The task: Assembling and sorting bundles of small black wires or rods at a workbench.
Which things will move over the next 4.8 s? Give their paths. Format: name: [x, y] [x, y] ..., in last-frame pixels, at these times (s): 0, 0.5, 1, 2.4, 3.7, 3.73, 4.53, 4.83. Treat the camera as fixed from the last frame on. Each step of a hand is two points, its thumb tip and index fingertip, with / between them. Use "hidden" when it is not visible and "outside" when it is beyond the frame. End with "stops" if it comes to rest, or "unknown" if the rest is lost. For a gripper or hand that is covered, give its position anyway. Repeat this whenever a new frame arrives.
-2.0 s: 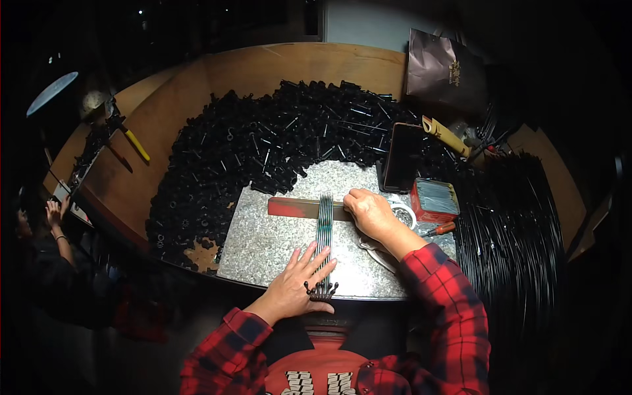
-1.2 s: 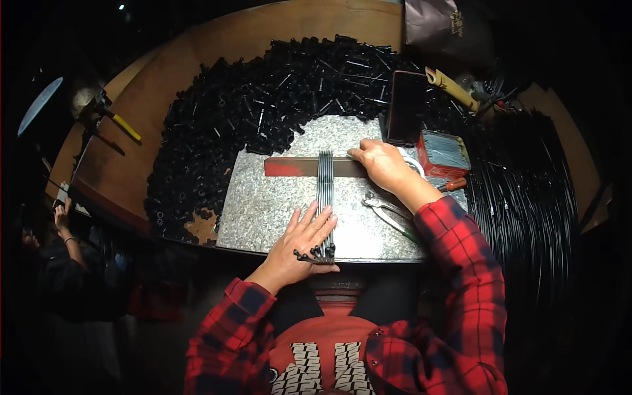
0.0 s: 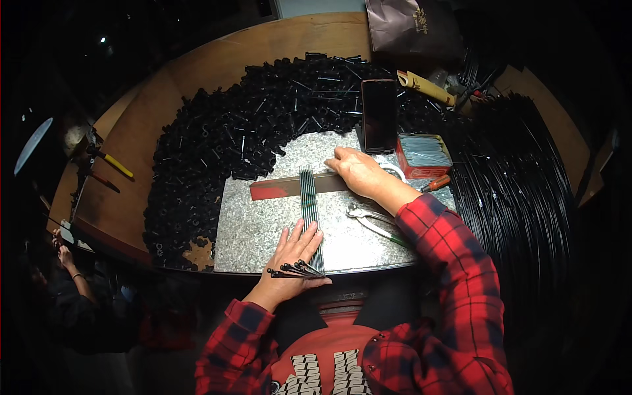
right hand: [338, 170]/[336, 169] [339, 167]/[335, 166] [323, 169]/[322, 166] [345, 168]/[340, 164] [340, 167]/[334, 164] [340, 166]/[334, 163] [335, 166]/[324, 160] [335, 166]/[324, 159]

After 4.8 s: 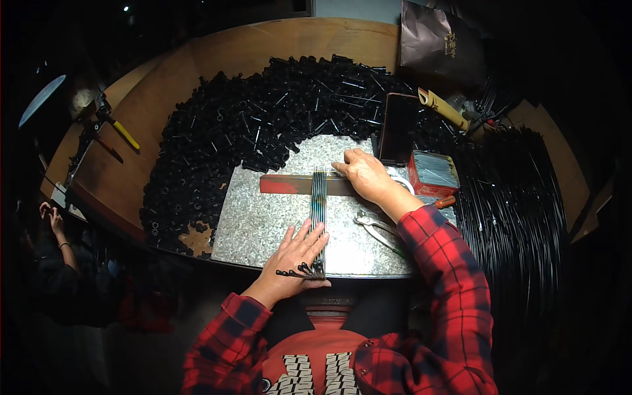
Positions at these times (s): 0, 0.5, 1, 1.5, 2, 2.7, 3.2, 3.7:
bundle of black umbrella ribs: hidden [318, 225] [317, 226] [318, 233] [304, 262] [303, 269] [301, 271] [306, 274]
thin silver wire: hidden hidden hidden hidden hidden [338, 262] [335, 271] [330, 273]
right hand: [348, 171]/[336, 163] [343, 171]/[332, 163] [393, 157]/[378, 144] [441, 171]/[443, 169] [408, 207]/[413, 205] [378, 263]/[353, 254] [383, 269]/[347, 262] [384, 272]/[347, 264]

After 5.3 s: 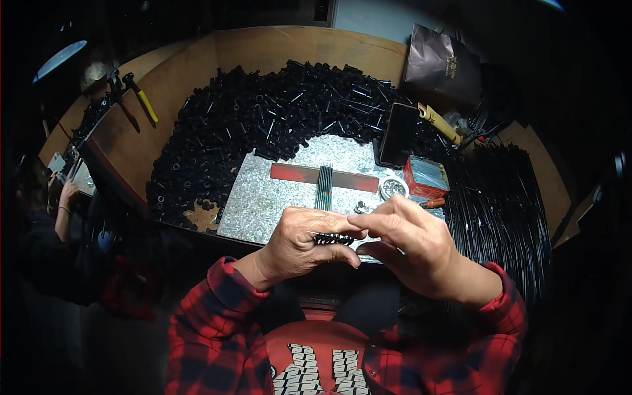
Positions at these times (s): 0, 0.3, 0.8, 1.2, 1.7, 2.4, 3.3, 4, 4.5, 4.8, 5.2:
bundle of black umbrella ribs: [328, 238] [328, 242] [383, 229] [348, 225] [309, 240] [393, 210] [374, 244] [346, 278] [344, 275] stops
thin silver wire: [334, 235] [315, 239] [329, 260] [339, 275] hidden hidden hidden hidden hidden hidden hidden
left hand: [358, 264]/[361, 231] [351, 269]/[354, 235] [342, 262]/[345, 227] [363, 213]/[359, 216] [273, 217]/[283, 218] [320, 239]/[316, 217] [370, 252]/[379, 221] [263, 156]/[268, 148] [260, 148]/[261, 141] [257, 138]/[260, 131] [260, 128]/[262, 127]
right hand: [365, 248]/[354, 219] [341, 246]/[334, 223] [427, 165]/[421, 144] [499, 38]/[506, 9] [331, 248]/[306, 253] [360, 231]/[366, 235] [345, 293]/[330, 267] [340, 256]/[338, 262] stops

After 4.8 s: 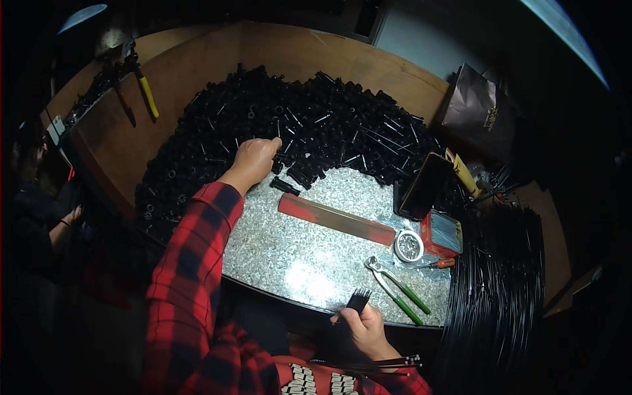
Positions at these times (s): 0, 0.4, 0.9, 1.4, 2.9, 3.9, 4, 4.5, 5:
bundle of black umbrella ribs: [342, 328] [341, 328] [337, 326] [331, 328] [326, 324] [324, 326] stops
black plastic cap with flared tip: hidden [272, 132] [284, 236] [300, 270] [293, 267] [296, 287] [295, 286] [288, 291] [268, 252]
black plastic tube runner: hidden hidden [316, 246] [329, 275] [325, 274] [325, 279] [325, 278] [325, 288] [327, 282]
left hand: [270, 156]/[274, 149] [275, 146]/[277, 144] [312, 241]/[319, 228] [328, 275]/[332, 258] [320, 276]/[328, 259] [322, 295]/[327, 279] [323, 293]/[327, 278] [319, 302]/[330, 289] [284, 256]/[294, 249]
right hand: [343, 309]/[338, 314] [341, 310]/[337, 314] [343, 308]/[334, 313] [329, 310]/[324, 315] [326, 306]/[320, 311] [319, 309]/[316, 308] [319, 309]/[317, 307] [321, 313]/[316, 315] [322, 310]/[318, 313]

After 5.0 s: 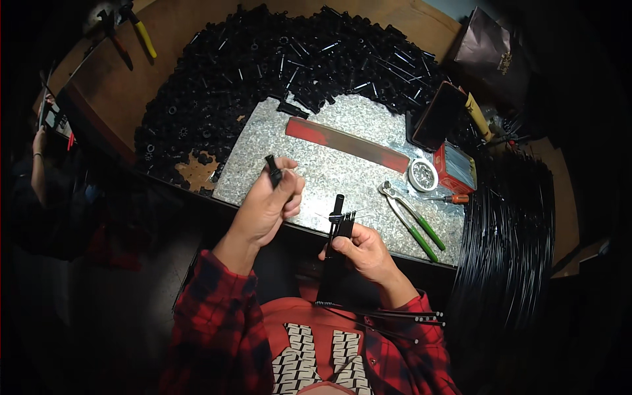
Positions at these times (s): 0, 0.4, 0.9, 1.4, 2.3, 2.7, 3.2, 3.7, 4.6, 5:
black plastic cap with flared tip: [275, 173] [310, 161] [325, 171] [336, 182] [342, 184] [347, 184] [345, 187] stops
left hand: [291, 175]/[302, 170] [314, 157]/[325, 157] [339, 178]/[333, 164] [305, 204]/[332, 194] [328, 213]/[347, 211] [339, 217]/[358, 214] [337, 217]/[355, 219] [329, 215]/[348, 209] [329, 217]/[350, 211] [333, 217]/[347, 206]
right hand: [333, 238]/[328, 242] [330, 238]/[326, 243] [328, 236]/[323, 242] [330, 234]/[325, 238] [380, 199]/[371, 194] [349, 178]/[349, 160] [345, 182]/[351, 164] [340, 229]/[345, 206] stops

